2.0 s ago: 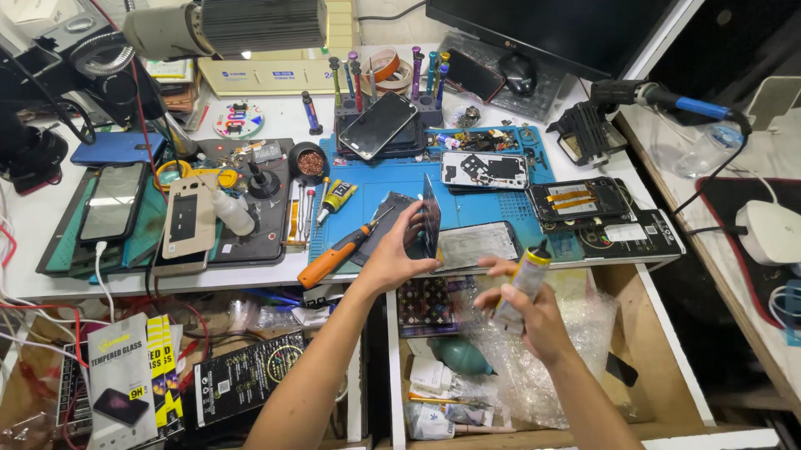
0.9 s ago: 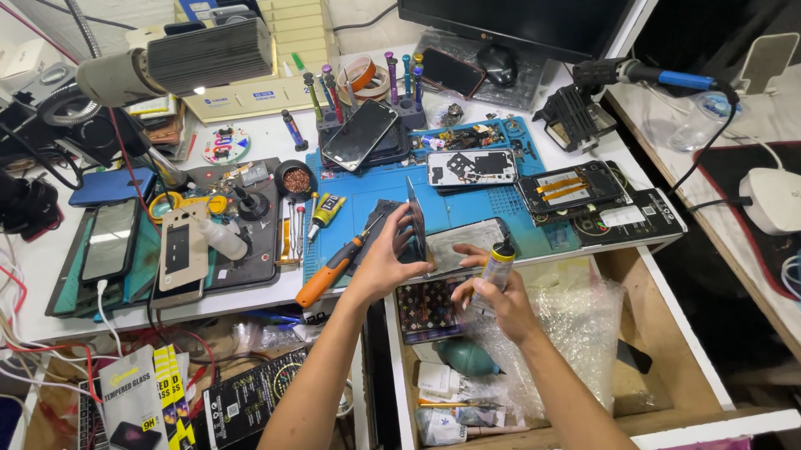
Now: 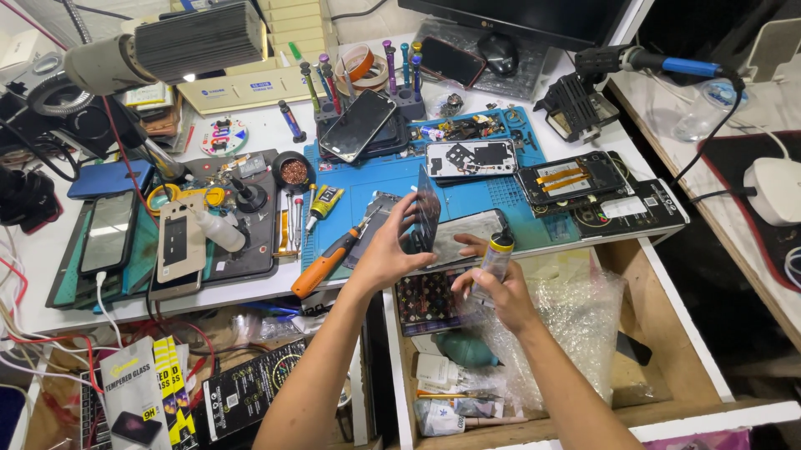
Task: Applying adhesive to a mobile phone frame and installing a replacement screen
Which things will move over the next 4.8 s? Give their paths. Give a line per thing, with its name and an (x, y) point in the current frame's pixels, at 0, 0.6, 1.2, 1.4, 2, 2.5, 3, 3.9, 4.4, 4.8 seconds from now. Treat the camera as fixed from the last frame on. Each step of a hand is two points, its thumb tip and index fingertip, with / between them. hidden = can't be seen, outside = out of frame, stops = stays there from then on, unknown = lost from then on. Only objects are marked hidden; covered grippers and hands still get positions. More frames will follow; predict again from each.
yellow and silver T-7000 glue tube with black nozzle: (494, 262) (471, 264) (439, 261) (450, 265) (436, 336) (456, 334) (413, 327) (406, 325) stops
replacement phone screen with black printed film: (427, 214) (430, 212) (436, 205) (435, 207) (431, 210) (427, 213) (427, 208) (427, 207) (427, 207) (416, 233)
left hand: (437, 259)/(417, 190) (436, 261)/(415, 185) (435, 260)/(411, 180) (435, 260)/(411, 181) (433, 257)/(410, 183) (430, 258)/(408, 183) (429, 257)/(407, 181) (429, 258)/(407, 181) (429, 259)/(405, 182) (430, 261)/(396, 185)
right hand: (473, 268)/(460, 255) (450, 276)/(438, 239) (429, 276)/(425, 237) (438, 278)/(436, 233) (453, 343)/(450, 345) (469, 350)/(454, 330) (421, 340)/(422, 326) (433, 337)/(444, 321) (432, 276)/(434, 263) (442, 242)/(395, 186)

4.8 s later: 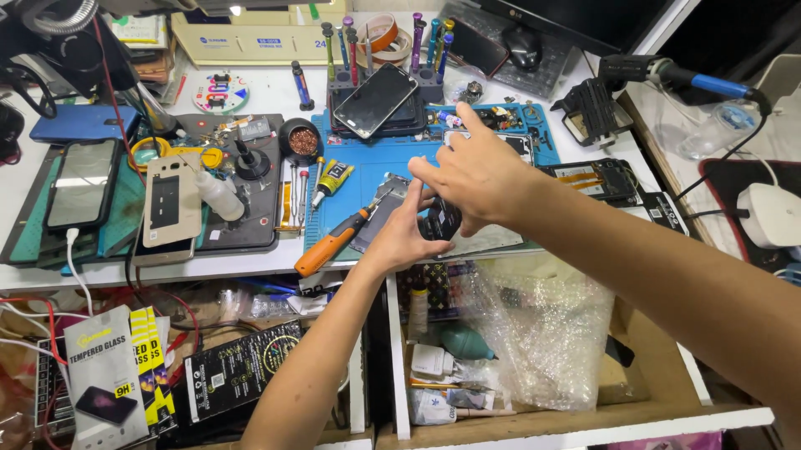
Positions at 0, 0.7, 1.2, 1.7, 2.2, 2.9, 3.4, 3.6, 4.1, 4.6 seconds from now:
yellow and silver T-7000 glue tube with black nozzle: (418, 311) (418, 311) (418, 311) (421, 302) hidden hidden (398, 298) (330, 277) (323, 281) (169, 356)
replacement phone screen with black printed film: (441, 217) (444, 218) (455, 211) (464, 213) stops
left hand: (451, 248)/(423, 165) (454, 246)/(418, 157) (460, 240)/(408, 154) (422, 311)/(414, 303) (433, 306)/(416, 292) (439, 321)/(429, 301) (371, 301)/(344, 271) (298, 236)/(330, 221) (302, 253)/(305, 241) (170, 333)/(198, 254)
right hand: (467, 230)/(427, 166) (474, 212)/(425, 163) (480, 219)/(456, 177) (486, 226)/(467, 180) (488, 229)/(468, 179) stops

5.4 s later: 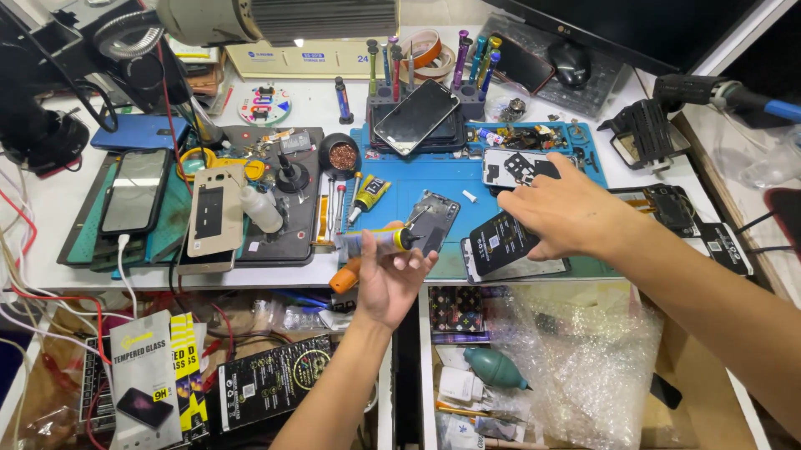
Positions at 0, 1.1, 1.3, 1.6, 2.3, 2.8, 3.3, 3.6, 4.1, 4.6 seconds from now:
yellow and silver T-7000 glue tube with black nozzle: (376, 243) (404, 196) (406, 200) (417, 204) (425, 204) stops
replacement phone screen with black printed film: (507, 238) (511, 233) (515, 235) (519, 236) (526, 237) stops
left hand: (362, 232)/(400, 225) (436, 203)/(438, 204) (437, 208)/(436, 205) (446, 213)/(443, 209) (453, 215)/(446, 212) stops
right hand: (534, 259)/(515, 207) (538, 263)/(534, 215) (543, 265)/(532, 211) (547, 265)/(535, 212) (548, 261)/(543, 214) (552, 265)/(549, 216) (553, 266)/(550, 216) (549, 261)/(545, 214) stops

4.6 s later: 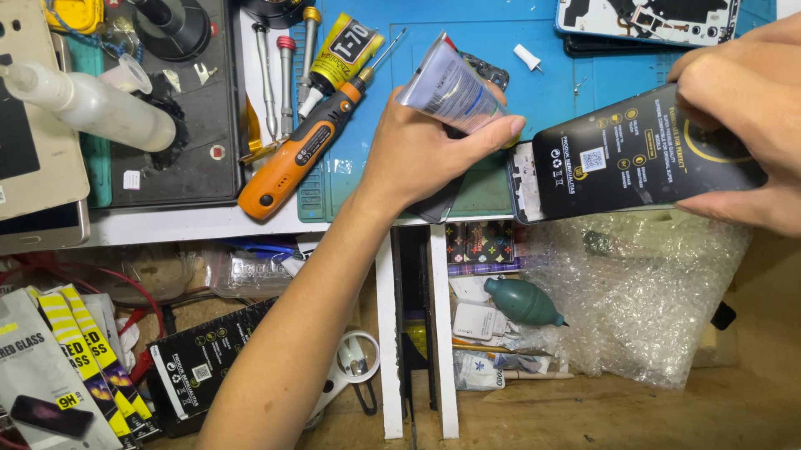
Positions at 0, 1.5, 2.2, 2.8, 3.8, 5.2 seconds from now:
yellow and silver T-7000 glue tube with black nozzle: (454, 93) (455, 94) (449, 94) (449, 96) (450, 105) (458, 115)
replacement phone screen with black printed film: (647, 153) (642, 154) (642, 157) (639, 158) (635, 161) (635, 163)
left hand: (518, 121)/(499, 111) (517, 122)/(498, 113) (514, 121)/(496, 116) (514, 124)/(497, 117) (518, 135)/(502, 131) (523, 154)/(510, 144)

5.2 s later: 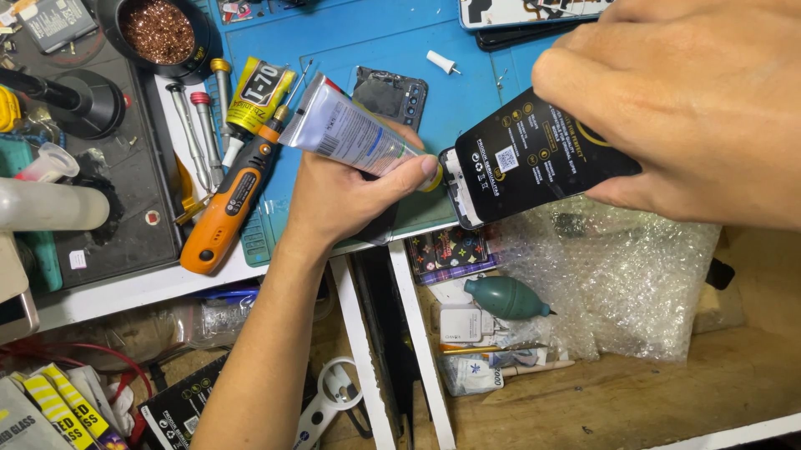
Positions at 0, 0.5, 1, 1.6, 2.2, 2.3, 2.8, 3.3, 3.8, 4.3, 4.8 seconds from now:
yellow and silver T-7000 glue tube with black nozzle: (357, 136) (358, 140) (361, 146) (364, 150) (367, 156) (367, 156) (372, 161) (375, 166) (377, 171) (379, 174) (381, 178)
left hand: (429, 162)/(419, 153) (433, 168)/(422, 161) (436, 173)/(423, 163) (440, 176)/(426, 168) (442, 183)/(428, 175) (442, 185)/(429, 172) (444, 191)/(433, 176) (448, 199)/(437, 186) (448, 207)/(440, 191) (450, 211)/(444, 190) (450, 215)/(444, 192)

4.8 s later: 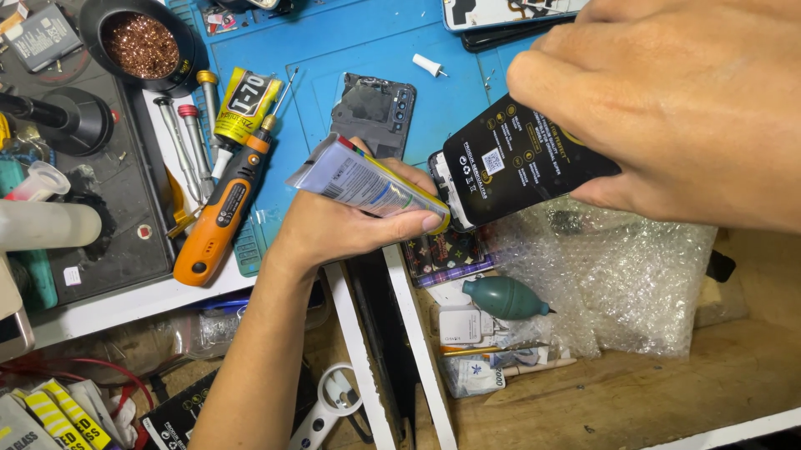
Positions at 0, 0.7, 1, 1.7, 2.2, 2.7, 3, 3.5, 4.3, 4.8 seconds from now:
yellow and silver T-7000 glue tube with black nozzle: (367, 185) (333, 245) (382, 323) (353, 336) (386, 328) (389, 313) stops
left hand: (437, 220)/(432, 197) (398, 291)/(413, 268) (409, 347)/(447, 354) (412, 314)/(390, 280) (437, 297)/(412, 270) (440, 281)/(415, 259) (442, 278)/(417, 257) (441, 276)/(416, 255) (439, 277)/(417, 256) (434, 277)/(414, 254)
right hand: (573, 198)/(569, 100) (579, 200)/(570, 105) (581, 198)/(585, 108) (578, 193)/(579, 97) (585, 193)/(578, 94) (583, 199)/(569, 104) (577, 195)/(573, 103) (584, 193)/(578, 100) (596, 190)/(580, 95) (592, 192)/(579, 97)

